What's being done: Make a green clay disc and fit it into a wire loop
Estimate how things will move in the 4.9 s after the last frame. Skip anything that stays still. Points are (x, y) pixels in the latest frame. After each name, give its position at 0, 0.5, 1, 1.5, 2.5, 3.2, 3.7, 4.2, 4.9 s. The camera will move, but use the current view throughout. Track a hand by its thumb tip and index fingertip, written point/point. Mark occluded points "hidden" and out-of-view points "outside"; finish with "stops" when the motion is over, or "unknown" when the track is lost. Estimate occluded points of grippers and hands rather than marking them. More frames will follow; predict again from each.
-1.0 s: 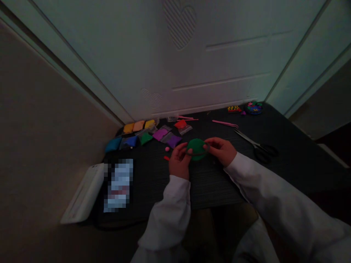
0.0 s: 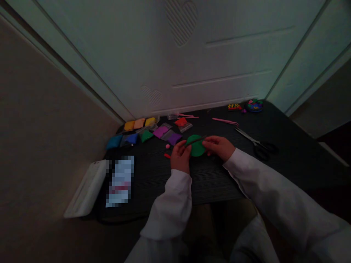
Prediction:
thin see-through round loop: (195, 142) (198, 143) (200, 146) (200, 144) stops
left hand: (191, 146)/(186, 141) (194, 148)/(188, 141) (194, 147)/(192, 143) (194, 147)/(192, 143) (196, 137)/(196, 135) stops
right hand: (203, 143)/(202, 142) (205, 143)/(206, 146) (208, 142)/(207, 139) (206, 139)/(207, 135) (204, 136)/(203, 135) (202, 137)/(202, 134) (203, 138)/(203, 136) (204, 138)/(204, 137) (203, 138)/(203, 134)

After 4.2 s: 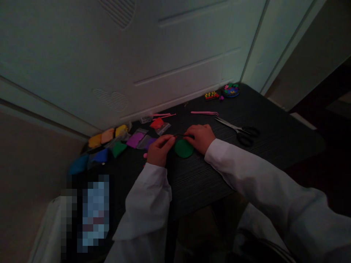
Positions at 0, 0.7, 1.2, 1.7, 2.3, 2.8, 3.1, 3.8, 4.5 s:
left hand: (174, 139)/(174, 137) (173, 139)/(174, 136) (173, 142)/(172, 138) (174, 141)/(176, 138) (175, 142)/(173, 140) (177, 141)/(174, 138) (177, 141)/(175, 140) (177, 145)/(175, 144) (177, 148)/(174, 145)

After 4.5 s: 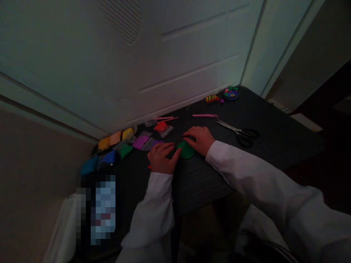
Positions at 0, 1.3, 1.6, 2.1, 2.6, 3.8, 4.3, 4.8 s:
left hand: (179, 150)/(176, 147) (176, 153)/(178, 151) (177, 152)/(178, 148) (175, 143)/(179, 143) (178, 137)/(181, 142) (178, 137)/(180, 144) stops
right hand: (185, 139)/(183, 136) (188, 138)/(184, 134) (186, 140)/(183, 136) (185, 140)/(181, 137) (185, 139)/(181, 135) (187, 137)/(183, 133) (188, 131)/(184, 130) (190, 134)/(184, 131)

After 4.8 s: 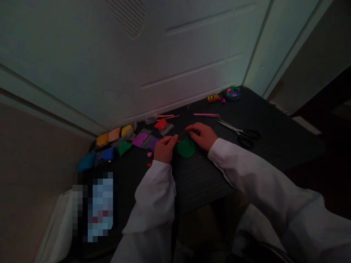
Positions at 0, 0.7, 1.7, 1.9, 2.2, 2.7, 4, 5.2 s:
left hand: (178, 136)/(179, 143) (179, 144)/(174, 138) (178, 145)/(178, 138) (179, 145)/(178, 137) (173, 147)/(174, 138) (174, 152)/(174, 139) (176, 152)/(177, 143) (175, 151)/(177, 143)

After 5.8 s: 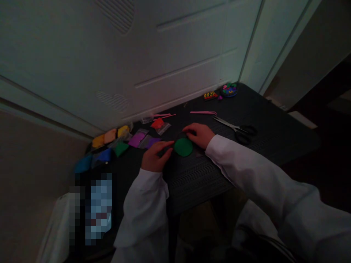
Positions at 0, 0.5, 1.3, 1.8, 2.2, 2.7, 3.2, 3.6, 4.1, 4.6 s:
thin see-through round loop: (183, 142) (182, 143) (176, 142) stops
left hand: (172, 149)/(173, 142) (176, 152)/(168, 136) (168, 145)/(166, 137) (168, 141)/(167, 136) (169, 142)/(168, 137) (168, 141)/(167, 137) (165, 147)/(162, 135) (166, 147)/(164, 136) (167, 142)/(164, 133) (174, 136)/(177, 129)
right hand: (188, 134)/(182, 131) (188, 135)/(182, 132) (187, 137)/(181, 131) (185, 136)/(181, 133) (185, 137)/(183, 133) (185, 137)/(182, 134) (190, 138)/(184, 134) (188, 140)/(187, 137) (187, 139)/(184, 134) (184, 136)/(181, 131)

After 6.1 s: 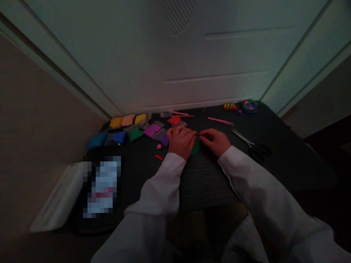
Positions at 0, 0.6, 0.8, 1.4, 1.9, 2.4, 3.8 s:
left hand: (196, 136)/(197, 133) (195, 136)/(199, 131) (196, 137)/(199, 132) (196, 136)/(199, 133) (183, 135)/(184, 126) (178, 139)/(180, 134) (185, 138)/(184, 134)

